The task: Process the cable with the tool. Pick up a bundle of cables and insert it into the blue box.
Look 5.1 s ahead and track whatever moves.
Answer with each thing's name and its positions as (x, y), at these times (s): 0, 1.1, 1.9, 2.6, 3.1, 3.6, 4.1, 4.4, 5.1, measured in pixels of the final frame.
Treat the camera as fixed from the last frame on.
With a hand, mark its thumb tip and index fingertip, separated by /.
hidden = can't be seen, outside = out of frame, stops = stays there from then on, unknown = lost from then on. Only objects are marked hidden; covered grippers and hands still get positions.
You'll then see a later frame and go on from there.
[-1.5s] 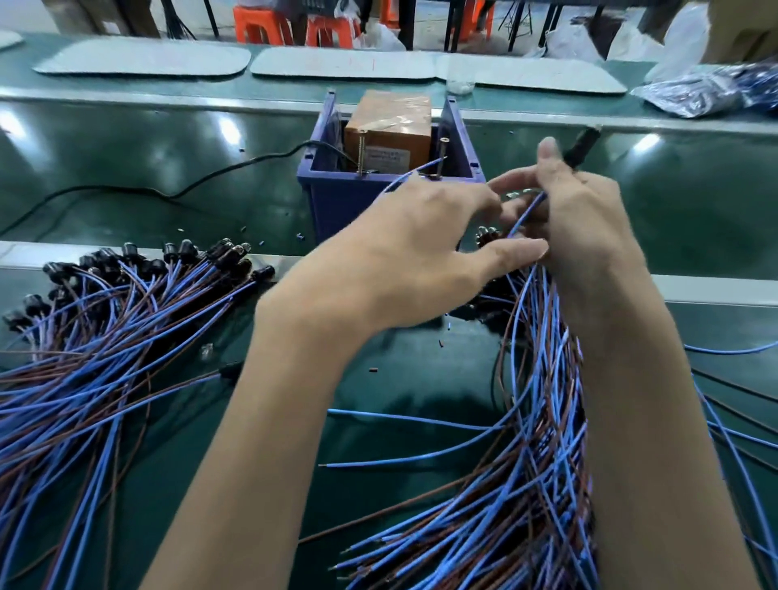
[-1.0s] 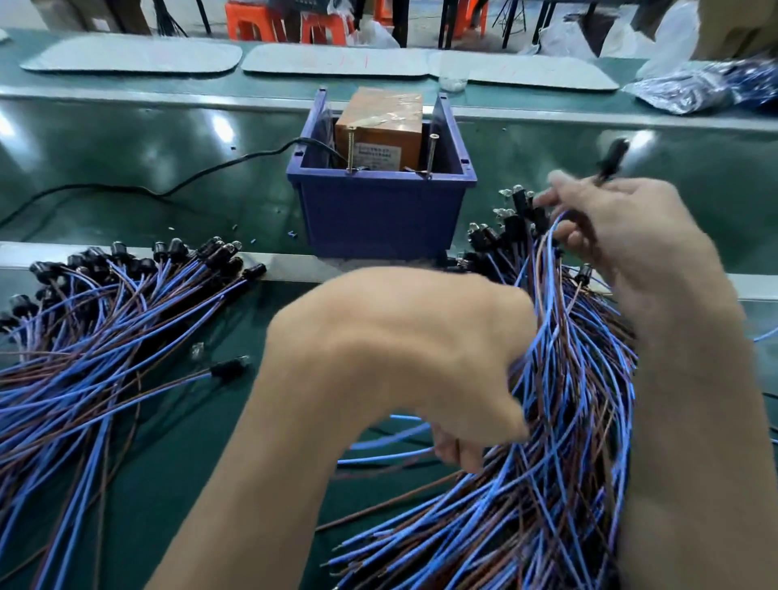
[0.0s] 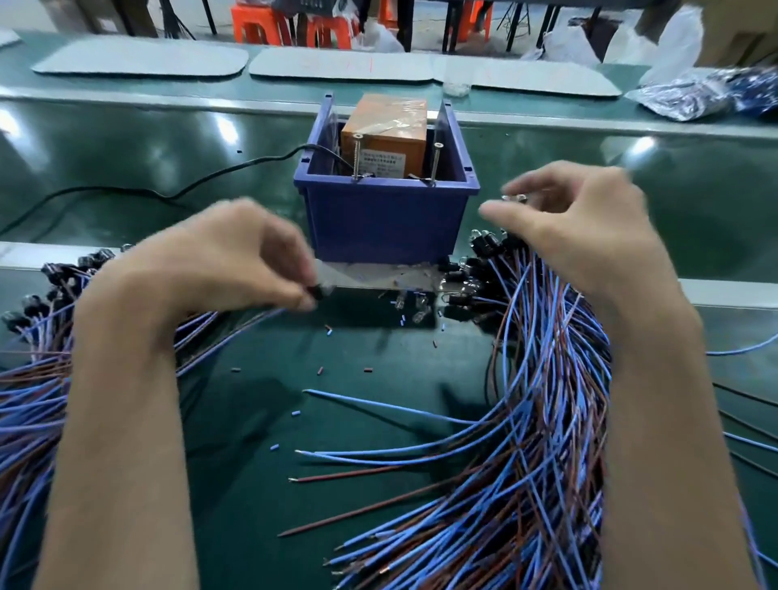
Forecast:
blue and brown cable with black bulb socket: (213, 347) (433, 222) (443, 323) (433, 283) (423, 306) (427, 322) (431, 313) stops
left hand: (305, 314)/(311, 291) (283, 134)/(322, 133) (432, 173)/(441, 226) (280, 108)/(325, 121) (301, 199)/(316, 193) (337, 190)/(354, 193) (321, 173)/(326, 187) stops
right hand: (476, 203)/(493, 193) (559, 121)/(525, 151) (459, 189)/(461, 192) (500, 163)/(494, 158) (495, 194)/(482, 180) (473, 205)/(453, 205) (477, 207)/(456, 207) (482, 208)/(459, 211) (490, 211)/(469, 219)

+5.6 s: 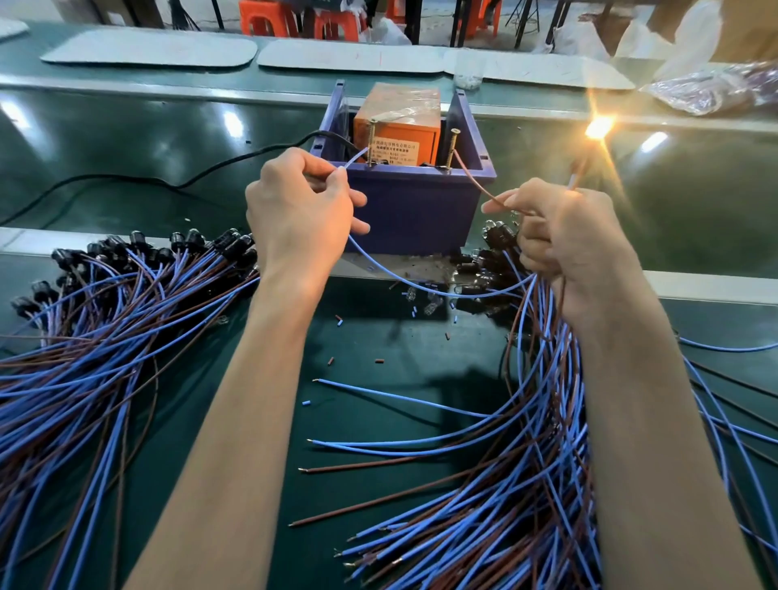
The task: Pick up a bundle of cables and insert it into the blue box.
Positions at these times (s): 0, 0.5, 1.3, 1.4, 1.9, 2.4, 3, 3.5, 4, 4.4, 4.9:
blue and brown cable with black bulb socket: (452, 294) (452, 301) (543, 320) (534, 349) (544, 368) hidden hidden hidden hidden hidden hidden
blue and brown cable with black bulb socket: hidden hidden (175, 337) (175, 337) (245, 293) (285, 290) (397, 137) (460, 287) (469, 317) (453, 294) (446, 294)
left hand: (333, 165)/(342, 175) (338, 213)/(314, 154) (584, 339)/(498, 382) (525, 348)/(447, 373) (287, 291)/(275, 275) (491, 170)/(479, 150) (350, 109)/(396, 149) (395, 124)/(439, 144) (470, 183)/(483, 214) (345, 78)/(364, 100) (293, 185)/(306, 175)
right hand: (506, 202)/(485, 210) (505, 164)/(483, 248) (533, 181)/(527, 207) (510, 230)/(515, 245) (527, 190)/(554, 227) (487, 122)/(456, 161) (567, 65)/(512, 113) (491, 129)/(483, 151) (459, 169)/(461, 175) (516, 155)/(514, 156) (518, 195)/(498, 170)

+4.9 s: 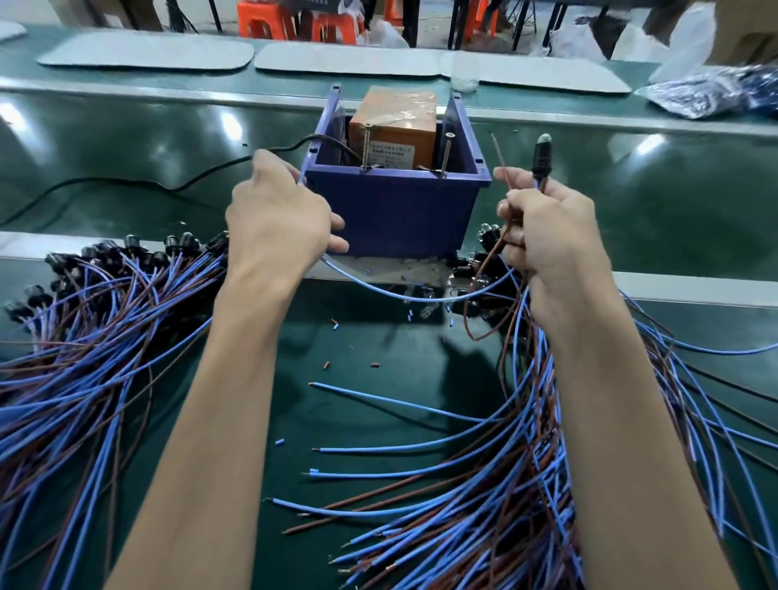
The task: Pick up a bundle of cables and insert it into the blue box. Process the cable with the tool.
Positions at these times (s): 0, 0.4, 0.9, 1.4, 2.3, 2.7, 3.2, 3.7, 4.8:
blue and brown cable with black bulb socket: (440, 299) (436, 320) (436, 321) (436, 319) (435, 317) (437, 319) (444, 340) (441, 311) (437, 236)
left hand: (289, 189)/(302, 180) (316, 195)/(333, 189) (329, 180)/(341, 182) (338, 180)/(344, 194) (347, 176)/(356, 190) (347, 179)/(358, 190) (360, 199)/(362, 217) (340, 193)/(338, 159) (445, 262)/(435, 288)
right hand: (513, 199)/(493, 174) (480, 202)/(454, 193) (480, 201)/(454, 190) (478, 205)/(451, 195) (480, 200)/(457, 194) (479, 203)/(466, 204) (475, 208)/(451, 204) (497, 167)/(457, 208) (513, 140)/(515, 140)

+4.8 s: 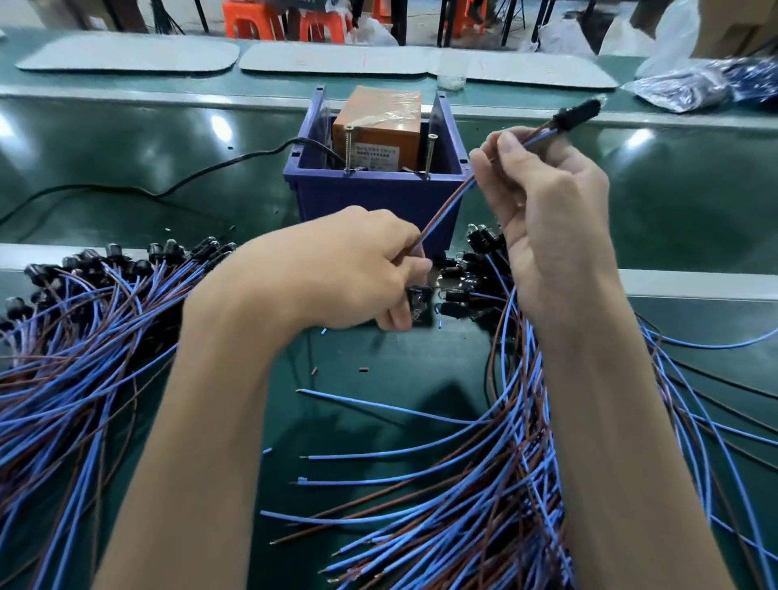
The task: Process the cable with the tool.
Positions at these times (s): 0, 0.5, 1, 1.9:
blue and brown cable with black bulb socket: (419, 241) (488, 297) (511, 370) (509, 377)
right hand: (494, 142)/(496, 143) (479, 165)/(477, 174) (485, 243)/(479, 230) (501, 289)/(495, 197)

